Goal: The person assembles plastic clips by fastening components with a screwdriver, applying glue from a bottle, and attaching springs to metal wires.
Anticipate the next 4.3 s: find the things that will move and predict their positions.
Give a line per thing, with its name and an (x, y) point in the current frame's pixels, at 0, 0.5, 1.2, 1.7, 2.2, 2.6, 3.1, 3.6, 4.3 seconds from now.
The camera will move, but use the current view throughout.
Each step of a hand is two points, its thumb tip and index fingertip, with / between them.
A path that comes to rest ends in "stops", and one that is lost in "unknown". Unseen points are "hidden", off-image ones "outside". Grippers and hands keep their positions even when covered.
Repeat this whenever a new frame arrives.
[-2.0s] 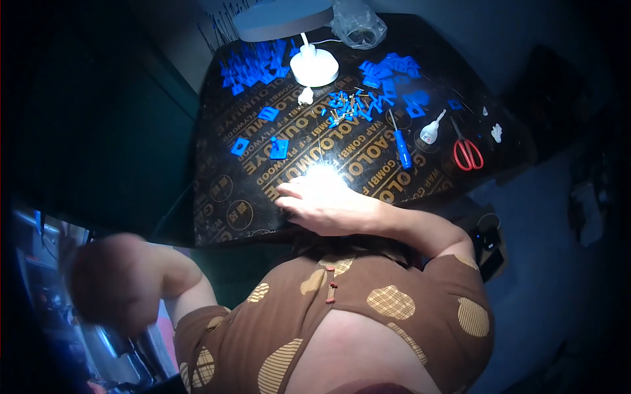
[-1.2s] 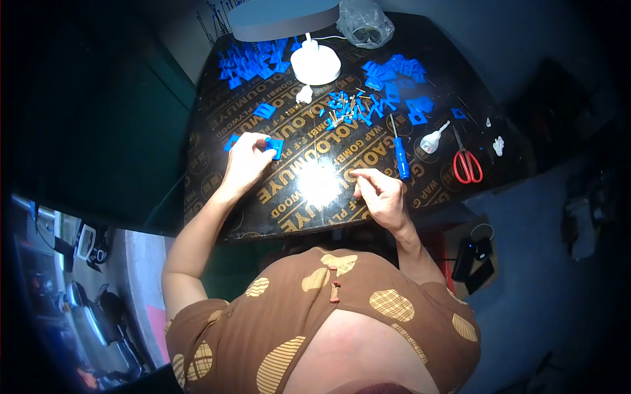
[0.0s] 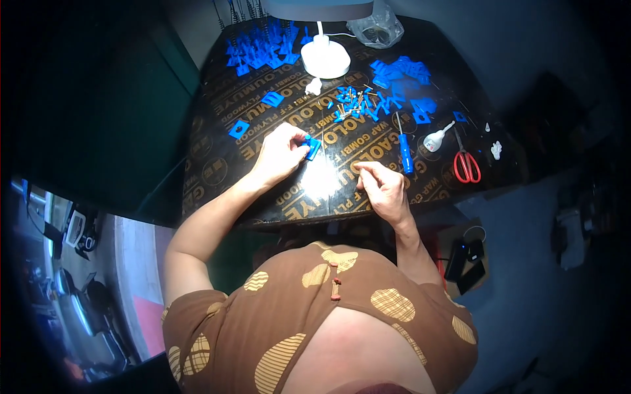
blue plastic clip base: (311, 148) (303, 147) (305, 145) (308, 146) (307, 141) (303, 140) (300, 148) (291, 145) (296, 141)
left hand: (306, 149)/(304, 140) (301, 141)/(299, 135) (302, 155)/(291, 141) (306, 158)/(294, 145) (305, 155)/(295, 139) (309, 154)/(299, 134) (301, 155)/(298, 139) (285, 152)/(286, 135) (304, 160)/(309, 148)
right hand: (363, 173)/(357, 166) (360, 173)/(354, 167) (339, 141)/(331, 136) (317, 136)/(315, 127) (310, 128)/(313, 131) (310, 124)/(312, 133) (303, 137)/(304, 136) (307, 145)/(306, 139) (486, 131)/(480, 129)

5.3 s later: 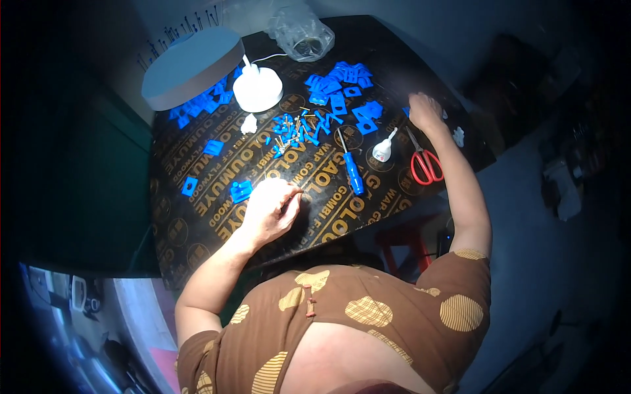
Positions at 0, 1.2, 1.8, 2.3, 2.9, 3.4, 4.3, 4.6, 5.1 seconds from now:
metal wire with black spring: hidden (450, 60) (381, 147) (379, 147) (382, 143) (358, 130) (363, 126) (365, 126) (359, 133)
left hand: (297, 196)/(299, 192) (291, 187)/(290, 186) (266, 169)/(262, 176) (270, 171)/(267, 176) (274, 173)/(271, 177) (274, 173)/(271, 178) (269, 158)/(269, 158) (270, 158)/(269, 156) (281, 153)/(277, 148)
right hand: (416, 105)/(414, 103) (452, 97)/(446, 92) (345, 161)/(340, 163) (338, 160)/(333, 162) (343, 157)/(339, 164) (333, 165)/(330, 173) (331, 164)/(331, 172) (335, 164)/(335, 170) (337, 166)/(336, 173)

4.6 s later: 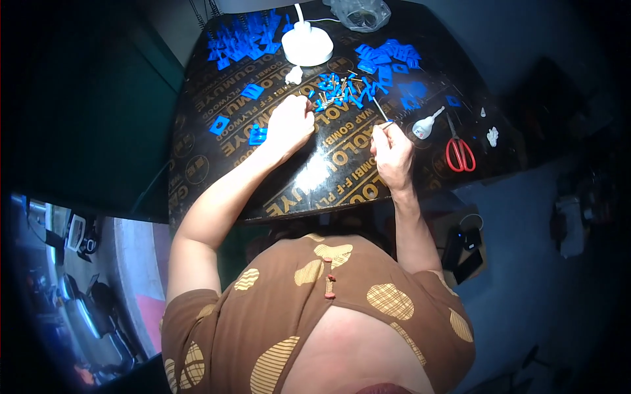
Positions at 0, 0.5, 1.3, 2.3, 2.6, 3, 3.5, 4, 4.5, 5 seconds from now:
metal wire with black spring: (412, 99) (406, 104) (402, 110) (396, 111) (377, 149) (376, 147) (375, 144) stops
small blue plastic pin: hidden hidden hidden hidden hidden (313, 131) (317, 136) (321, 142) stops
left hand: (309, 112)/(308, 110) (320, 110)/(318, 105) (331, 98)/(328, 97) (333, 97)/(330, 94) (331, 108)/(325, 104) (319, 136)/(313, 133) (320, 134)/(314, 140) stops
right hand: (376, 129)/(373, 136) (377, 132)/(374, 139) (372, 136)/(374, 145) (366, 140)/(371, 149) (374, 156)/(381, 166) (381, 163)/(387, 168) (377, 140)/(388, 145) (327, 145)/(328, 139) stops

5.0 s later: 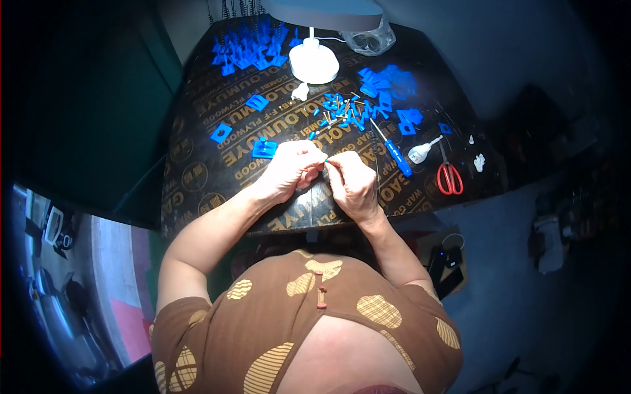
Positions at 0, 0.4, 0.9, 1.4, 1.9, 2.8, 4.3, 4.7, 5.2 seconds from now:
white glue bottle: (420, 153) (420, 153) (420, 153) (420, 153) (420, 153) (417, 149) (360, 184) (369, 185) (367, 180)
small blue plastic pin: (326, 161) (327, 160) (328, 162) (329, 161) (324, 157) (320, 180) (307, 174) stops
left hand: (323, 156)/(319, 163) (324, 154)/(319, 163) (324, 153)/(320, 166) (325, 156)/(322, 168) (320, 148)/(321, 157) (313, 176)/(319, 182) (297, 169)/(310, 179) stops
right hand: (332, 164)/(332, 161) (334, 165)/(333, 162) (333, 166)/(333, 163) (334, 167)/(334, 164) (355, 173)/(353, 171) (414, 152)/(420, 142) (355, 190)/(360, 180) (365, 190)/(371, 178) (360, 183)/(367, 174)

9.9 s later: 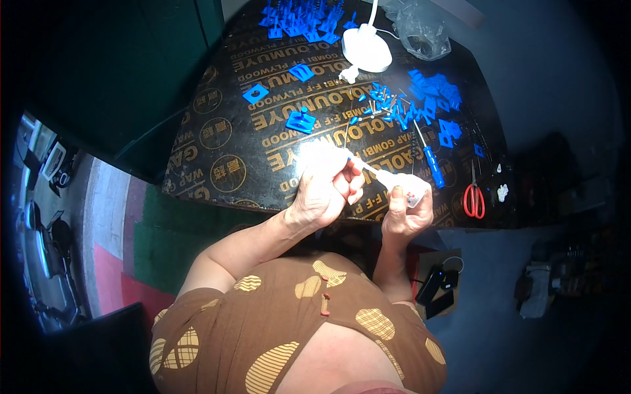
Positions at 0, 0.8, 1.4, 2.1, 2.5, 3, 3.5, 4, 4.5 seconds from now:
white glue bottle: (405, 186) (407, 187) (396, 181) (470, 187) (459, 167) stops
metal wire with black spring: hidden hidden (412, 169) (412, 169) (412, 169) (412, 169) (412, 169) (413, 163) (456, 128)
right hand: (392, 189)/(403, 180) (394, 188)/(405, 180) (388, 192)/(387, 170) (468, 185)/(469, 179) (453, 165)/(456, 163) (449, 167)/(457, 166) (445, 184)/(443, 186) (410, 167)/(417, 174) (414, 155)/(410, 159)

